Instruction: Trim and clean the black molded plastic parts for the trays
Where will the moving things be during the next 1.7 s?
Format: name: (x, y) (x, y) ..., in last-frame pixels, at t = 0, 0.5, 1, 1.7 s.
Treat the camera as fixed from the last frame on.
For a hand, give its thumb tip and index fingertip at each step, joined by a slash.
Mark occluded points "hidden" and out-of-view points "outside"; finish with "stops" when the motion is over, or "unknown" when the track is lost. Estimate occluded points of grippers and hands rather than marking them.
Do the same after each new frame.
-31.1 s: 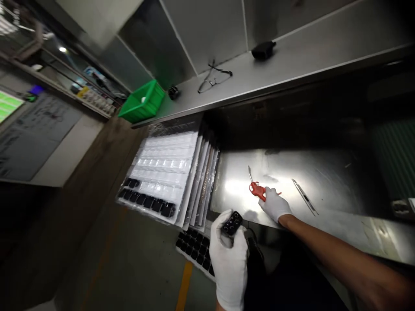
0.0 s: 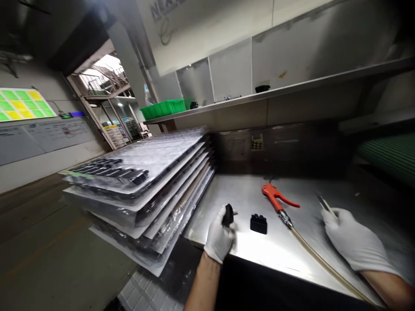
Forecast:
slim metal trimming knife: hidden (326, 203) (329, 205) (336, 304)
black molded plastic part: (228, 216) (248, 235) (245, 262) (267, 284)
left hand: (224, 206)/(233, 211) (239, 226)/(250, 228) (228, 243)/(249, 248) (258, 280)/(254, 272)

